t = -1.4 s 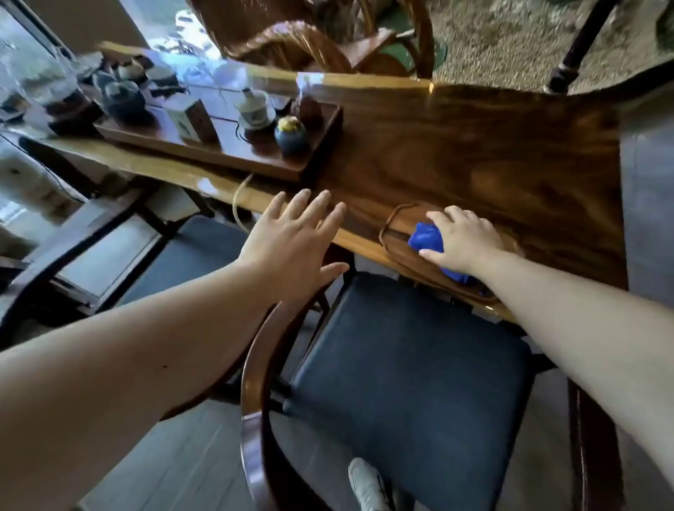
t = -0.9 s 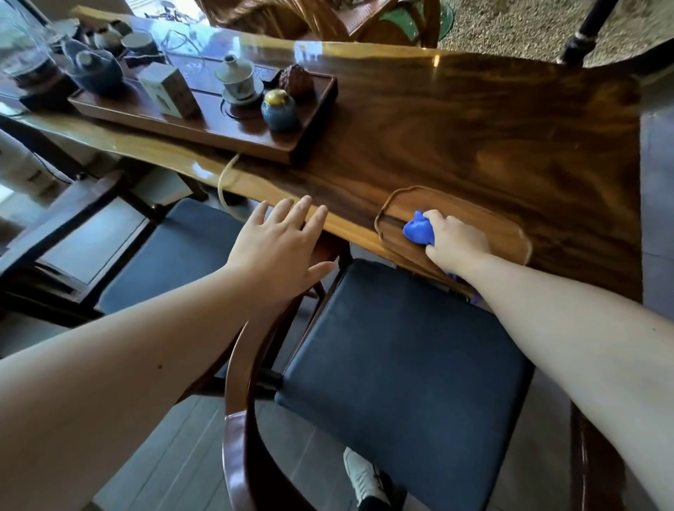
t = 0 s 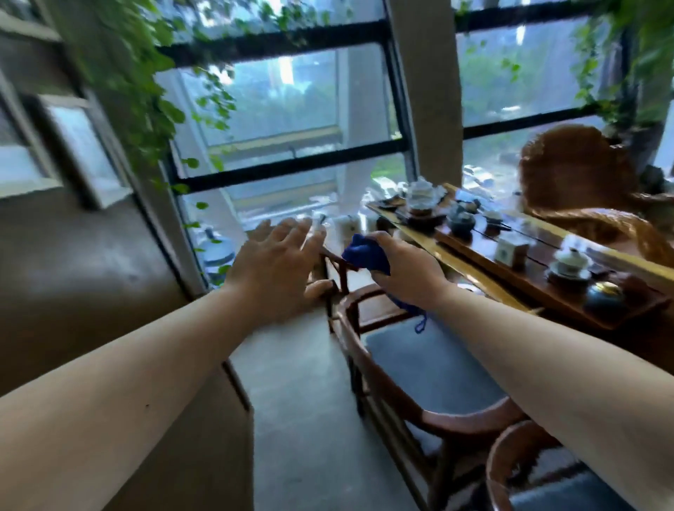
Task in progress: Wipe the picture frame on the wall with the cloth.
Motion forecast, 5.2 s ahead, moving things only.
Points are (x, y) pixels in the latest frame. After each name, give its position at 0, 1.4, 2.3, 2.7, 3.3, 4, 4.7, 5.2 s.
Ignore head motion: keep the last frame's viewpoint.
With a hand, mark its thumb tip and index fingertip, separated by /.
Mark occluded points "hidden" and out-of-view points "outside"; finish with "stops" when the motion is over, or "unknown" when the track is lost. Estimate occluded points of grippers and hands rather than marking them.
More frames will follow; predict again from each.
blue cloth: (368, 256) outside outside outside outside outside (15, 133) outside
left hand: (326, 284)/(315, 230) outside outside outside outside outside outside outside
right hand: (372, 270)/(366, 236) outside outside outside outside outside (14, 136)/outside outside

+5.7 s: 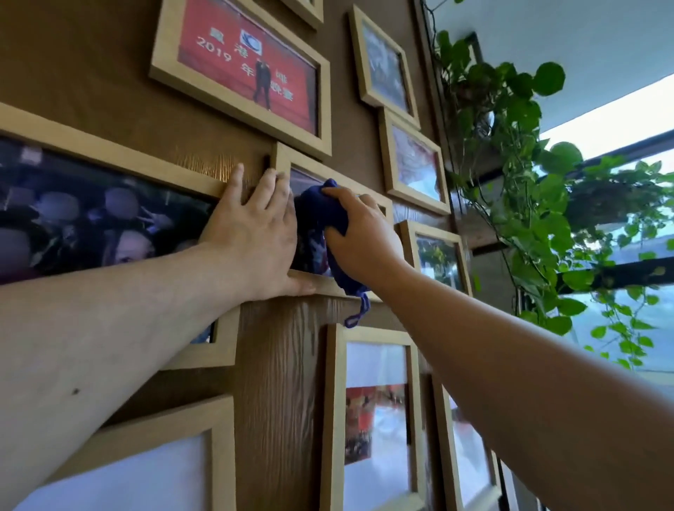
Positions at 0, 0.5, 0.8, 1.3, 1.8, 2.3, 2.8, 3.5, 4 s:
blue cloth: (321, 216) (368, 232) (310, 231) (319, 240) (378, 263) (336, 263) (425, 273) (455, 264) (430, 254)
left hand: (320, 280)/(289, 184) (314, 285)/(282, 180) (314, 285)/(284, 181) (316, 285)/(284, 181) (317, 286)/(281, 182) (320, 284)/(282, 181) (365, 297)/(349, 209) (445, 298)/(430, 235) (432, 306)/(414, 240)
right hand: (331, 225)/(328, 183) (381, 241)/(374, 210) (316, 242)/(306, 200) (330, 252)/(319, 211) (383, 272)/(377, 243) (348, 283)/(332, 250) (428, 284)/(419, 254) (459, 271)/(453, 245) (437, 265)/(429, 240)

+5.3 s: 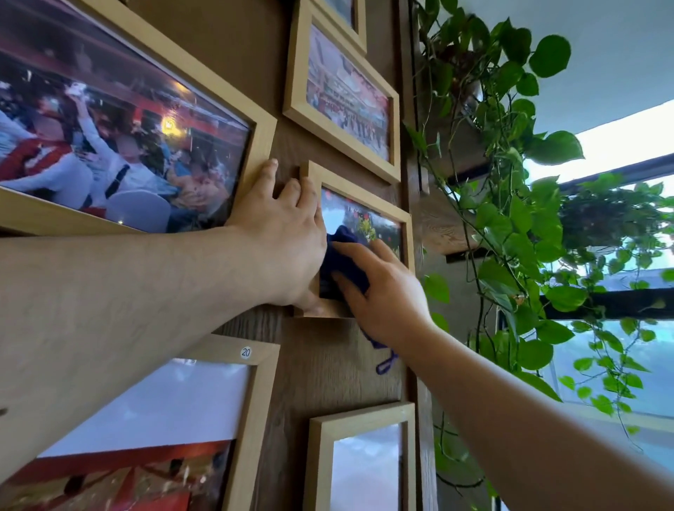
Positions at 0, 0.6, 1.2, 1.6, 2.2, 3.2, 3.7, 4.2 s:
blue cloth: (347, 260) (383, 280) (404, 293) (420, 410) (402, 469) outside outside outside
left hand: (327, 300)/(316, 199) (327, 300)/(316, 195) (350, 319)/(357, 234) (358, 500)/(371, 369) outside/(360, 408) outside/(357, 407) stops
right hand: (338, 271)/(337, 237) (378, 292)/(376, 264) (396, 309)/(396, 281) (413, 425)/(413, 387) (392, 474)/(396, 438) outside/(395, 496) outside/(391, 506) outside

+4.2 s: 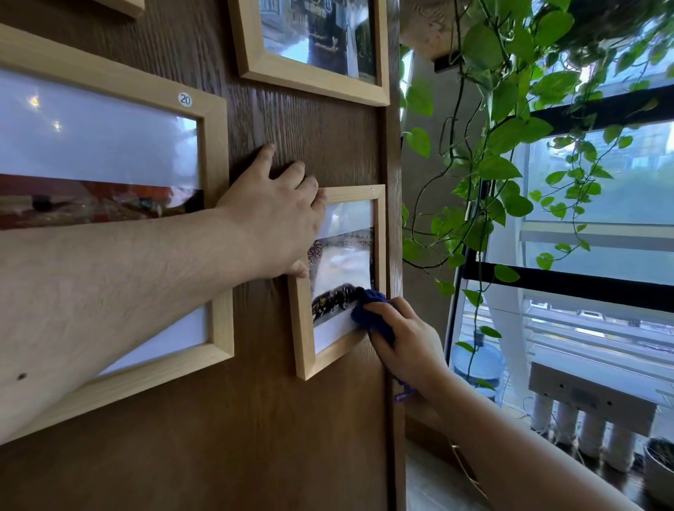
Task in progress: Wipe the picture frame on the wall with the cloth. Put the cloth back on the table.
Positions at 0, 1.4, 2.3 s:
blue cloth: (372, 312) outside hidden
left hand: (311, 266)/(322, 179) outside/(610, 443) unknown
right hand: (368, 331)/(364, 304) outside unknown

